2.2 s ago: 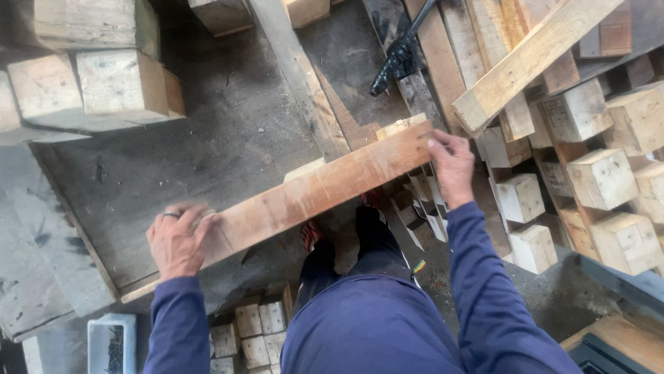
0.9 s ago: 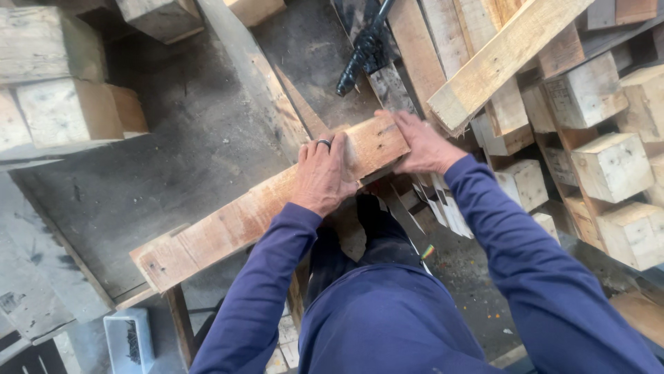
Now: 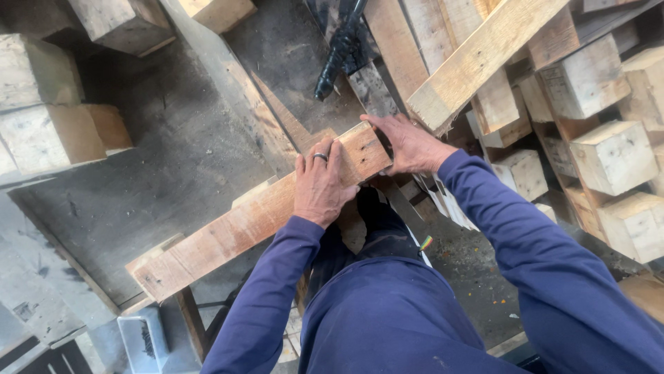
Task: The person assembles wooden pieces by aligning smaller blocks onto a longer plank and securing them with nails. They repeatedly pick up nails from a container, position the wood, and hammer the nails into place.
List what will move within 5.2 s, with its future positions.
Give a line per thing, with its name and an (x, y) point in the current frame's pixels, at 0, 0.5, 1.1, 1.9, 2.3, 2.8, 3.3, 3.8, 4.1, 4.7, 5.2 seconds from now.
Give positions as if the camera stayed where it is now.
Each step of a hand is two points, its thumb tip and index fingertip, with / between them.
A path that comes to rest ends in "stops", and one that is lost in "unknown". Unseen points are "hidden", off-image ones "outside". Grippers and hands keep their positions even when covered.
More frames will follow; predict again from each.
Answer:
claw hammer with black handle: (343, 42) (343, 42) (343, 42) (343, 42) (343, 42) (343, 42) (343, 42) (351, 12) (362, 13) (251, 290) (207, 366)
pale wooden block: (358, 132) (357, 156) (372, 136) (362, 126) (354, 126) (353, 127) (349, 131) (349, 131) (349, 131) hidden hidden
left hand: (356, 191)/(334, 141) (346, 173)/(317, 125) (353, 185)/(328, 137) (356, 184)/(337, 138) (358, 182)/(341, 134) (358, 186)/(344, 139) (368, 185)/(315, 137) (328, 156)/(297, 139) (323, 154)/(291, 136) (260, 304)/(257, 298) outside
right hand: (384, 177)/(365, 116) (368, 179)/(377, 109) (355, 185)/(393, 147) (382, 171)/(367, 104) (380, 172)/(363, 110) (382, 174)/(363, 110) (399, 166)/(375, 111) (318, 36)/(351, 26) (340, 23)/(346, 18) (282, 313)/(270, 286) outside/(224, 362)

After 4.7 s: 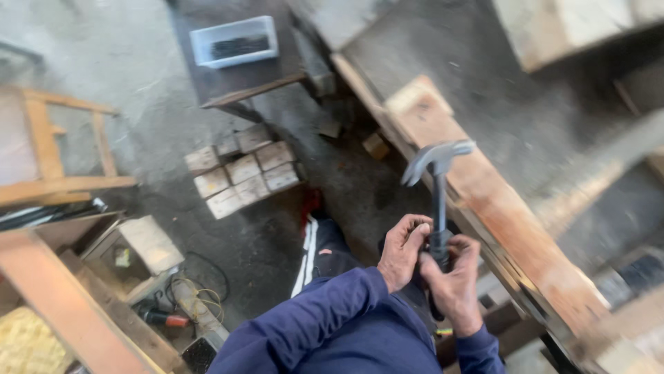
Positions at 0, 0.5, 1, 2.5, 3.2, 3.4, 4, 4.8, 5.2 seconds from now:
claw hammer with black handle: (439, 218) (289, 153) (286, 79) (287, 68) (284, 64) (281, 60) (295, 97) (309, 82) (297, 92)
handful of dark nails: hidden hidden hidden (219, 37) (213, 29) (219, 26) (211, 36) (223, 3) outside
left hand: (425, 229)/(433, 227) (273, 147)/(279, 143) (219, 37)/(218, 30) (221, 32)/(225, 31) (202, 8)/(209, 12) (207, 13)/(215, 8) (192, 17)/(209, 29) outside outside
right hand: (423, 255)/(449, 239) (285, 188)/(304, 175) (283, 95)/(297, 87) (285, 84)/(300, 77) (282, 79)/(297, 71) (280, 79)/(293, 70) (291, 121)/(307, 110) (304, 97)/(313, 88) (299, 113)/(303, 100)

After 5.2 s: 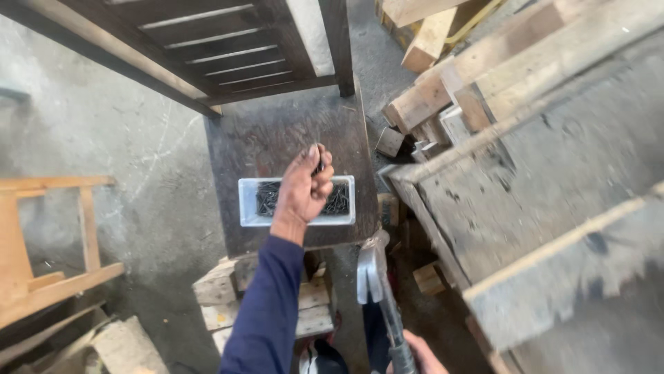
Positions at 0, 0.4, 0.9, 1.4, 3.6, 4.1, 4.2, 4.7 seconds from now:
claw hammer with black handle: (388, 317) outside outside outside outside outside outside outside
handful of dark nails: (319, 166) outside outside outside outside outside outside outside
left hand: (312, 145)/(324, 147) outside outside outside outside outside outside outside
right hand: (393, 364)/(392, 322) outside outside outside outside outside outside outside

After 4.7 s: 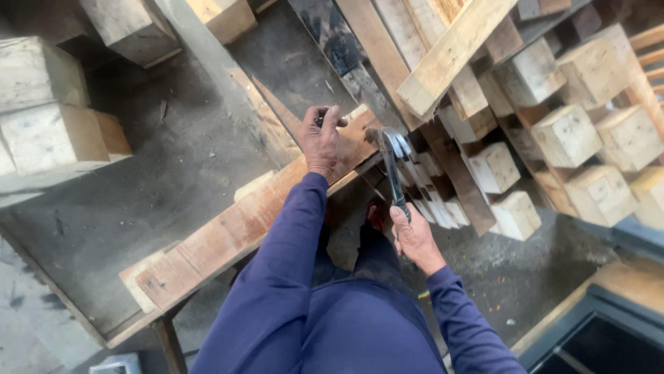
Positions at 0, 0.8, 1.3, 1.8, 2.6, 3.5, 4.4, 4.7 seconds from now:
claw hammer with black handle: (395, 185) (409, 183) (410, 182) (521, 155) (398, 180) (580, 169) (382, 69) (360, 92)
handful of dark nails: (322, 121) (329, 139) (339, 142) (308, 135) (298, 133) (296, 132) hidden hidden
left hand: (336, 102)/(336, 107) (346, 129)/(341, 124) (357, 135)/(352, 130) (321, 121)/(320, 115) (304, 120)/(304, 122) (304, 117)/(293, 109) (245, 207)/(260, 208) (184, 315)/(190, 305)
right hand: (393, 207)/(393, 218) (416, 212)/(418, 222) (414, 216)/(412, 221) (464, 227)/(447, 209) (406, 202)/(405, 213) (475, 211)/(462, 188) (390, 109)/(399, 91) (366, 155)/(360, 144)

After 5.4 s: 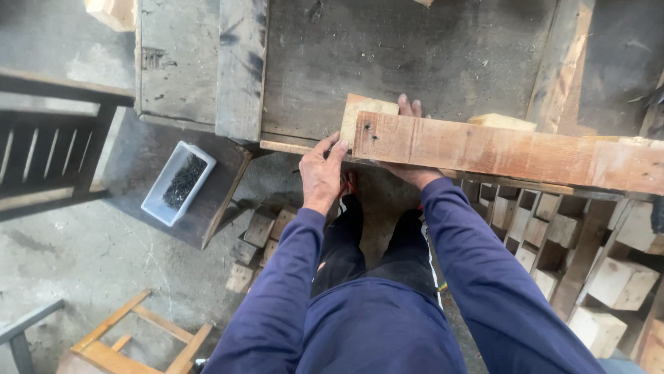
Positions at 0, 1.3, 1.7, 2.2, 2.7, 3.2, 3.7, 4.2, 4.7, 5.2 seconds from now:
long reddish wooden plank: (519, 153) (513, 146) (523, 132) (521, 138) (517, 153) (515, 156) (512, 154) (518, 159) stops
pale wooden block: (365, 117) (408, 132) (408, 132) (408, 132) (408, 132) (408, 132) (408, 132) (408, 132) (379, 117) (312, 108)
pale wooden block: (502, 124) (502, 124) (487, 163) (485, 164) (506, 131) (515, 130) stops
left hand: (345, 141)/(338, 134) (476, 166)/(476, 124) (485, 154)/(486, 109) (477, 161)/(478, 106) (470, 175)/(478, 123) (477, 179)/(486, 129) (483, 179)/(500, 122) (361, 165)/(350, 156) (367, 145)/(362, 135) (381, 138)/(372, 128)
right hand: (367, 156)/(380, 108) (489, 195)/(521, 178) (484, 186)/(523, 157) (481, 181)/(516, 133) (490, 177)/(521, 134) (494, 169)/(532, 126) (491, 179)/(530, 126) (476, 230)/(491, 208) (373, 157)/(386, 118) (354, 177)/(359, 143)

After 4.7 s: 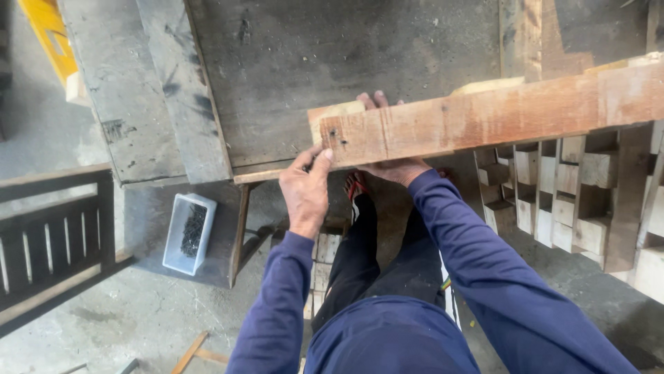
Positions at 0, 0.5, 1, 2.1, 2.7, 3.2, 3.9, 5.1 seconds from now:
long reddish wooden plank: (503, 116) (503, 116) (491, 118) stops
claw hammer with black handle: outside outside outside outside outside outside outside (616, 157)
handful of dark nails: hidden hidden hidden hidden hidden (508, 216) (532, 201) (500, 101)
pale wooden block: (334, 121) (257, 135) stops
left hand: (328, 154)/(323, 144) (334, 145)/(325, 136) (503, 126)/(484, 86) (485, 149)/(473, 89) (505, 127)/(485, 112) (509, 195)/(514, 180) (519, 182)/(521, 180) (527, 96)/(521, 93)
right hand: (348, 160)/(349, 116) (331, 187)/(325, 151) (483, 159)/(524, 102) (483, 146)/(489, 86) (512, 174)/(526, 125) outside outside (601, 214)/(597, 207)

